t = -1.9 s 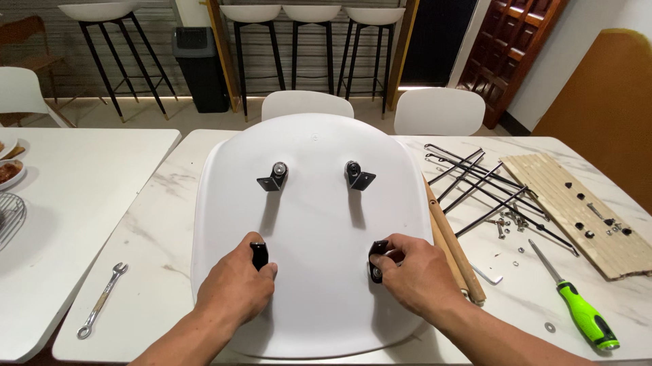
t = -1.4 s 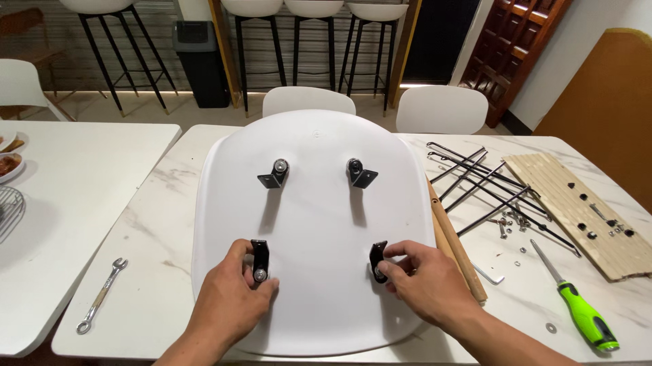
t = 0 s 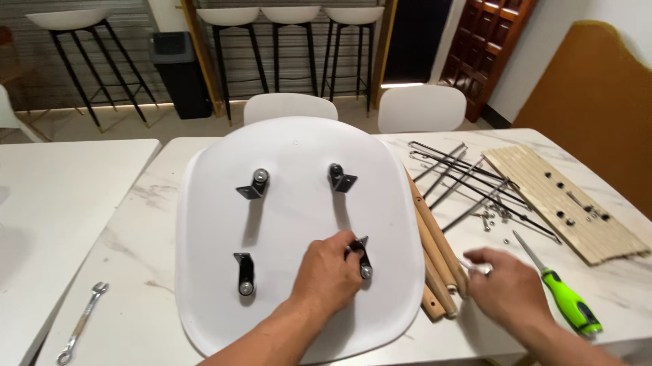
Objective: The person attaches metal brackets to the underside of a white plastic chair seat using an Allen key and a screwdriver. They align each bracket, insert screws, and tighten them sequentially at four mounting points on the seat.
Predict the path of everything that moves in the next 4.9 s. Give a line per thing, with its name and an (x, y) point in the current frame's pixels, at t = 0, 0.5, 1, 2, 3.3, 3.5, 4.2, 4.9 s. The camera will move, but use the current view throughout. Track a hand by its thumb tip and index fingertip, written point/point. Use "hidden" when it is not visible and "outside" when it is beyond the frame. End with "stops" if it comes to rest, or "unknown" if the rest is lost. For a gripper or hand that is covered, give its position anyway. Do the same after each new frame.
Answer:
silver Allen key: (478, 267) (471, 276) (453, 292) (392, 299) (363, 290) (358, 284) (350, 274) (343, 274)
right hand: (468, 274)/(468, 260) (482, 281)/(487, 284) (463, 295)/(460, 293) (405, 309)/(410, 330) (381, 284)/(374, 290) (377, 281)/(374, 283) (370, 264)/(386, 294) (368, 270)/(408, 305)

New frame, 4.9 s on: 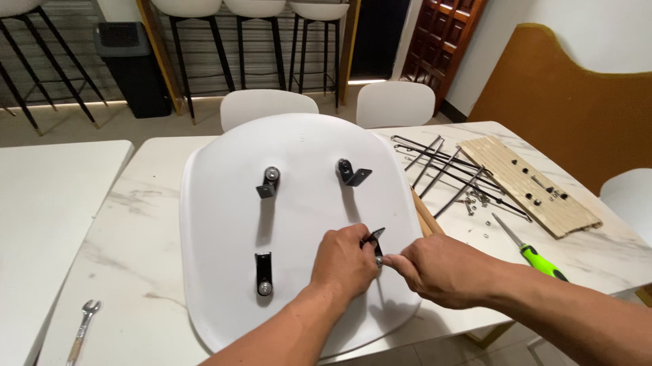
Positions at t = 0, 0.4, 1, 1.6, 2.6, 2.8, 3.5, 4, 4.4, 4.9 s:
silver Allen key: (385, 261) (393, 261) (393, 265) (394, 265) (397, 266) (397, 271) (396, 269) (395, 267) (396, 269) (402, 273)
black metal bracket: (376, 246) (375, 242) (375, 244) (371, 258) (370, 261) (372, 273) (387, 282) (387, 281) (386, 277) (385, 292)
left hand: (370, 244)/(370, 251) (367, 246)/(369, 255) (370, 265)/(373, 243) (379, 266)/(365, 254) (358, 247)/(362, 266) (361, 270)/(369, 284) (379, 289)/(399, 292) (378, 288)/(398, 287) (390, 293)/(401, 293) (341, 283)/(345, 294)
right hand: (387, 257)/(427, 286) (400, 242)/(410, 288) (400, 244)/(414, 294) (401, 246)/(411, 292) (396, 246)/(414, 298) (396, 247)/(413, 298) (398, 247)/(414, 299) (404, 249)/(412, 294) (402, 257)/(418, 295) (404, 263)/(424, 306)

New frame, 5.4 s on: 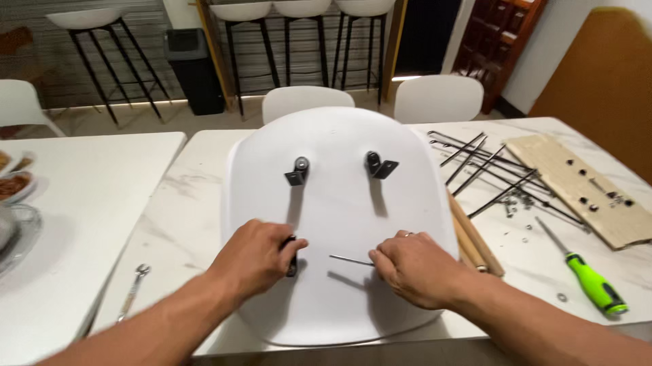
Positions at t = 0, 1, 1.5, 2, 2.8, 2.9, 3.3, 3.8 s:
silver Allen key: (352, 260) (348, 255) (309, 266) (294, 275) (299, 276) (299, 274) (297, 276) (293, 277)
black metal bracket: (291, 257) (288, 275) (293, 280) (290, 285) (294, 276) (291, 273) (293, 276) (293, 288)
left hand: (306, 237)/(290, 250) (281, 282)/(306, 298) (291, 286)/(301, 292) (294, 288)/(294, 299) (298, 291)/(298, 304) (296, 287)/(299, 301) (298, 285)/(295, 304) (295, 282)/(292, 306)
right hand: (372, 246)/(385, 268) (367, 243)/(383, 271) (319, 256)/(336, 296) (305, 270)/(313, 314) (317, 276)/(289, 292) (318, 278)/(289, 282) (316, 280)/(290, 289) (309, 287)/(300, 293)

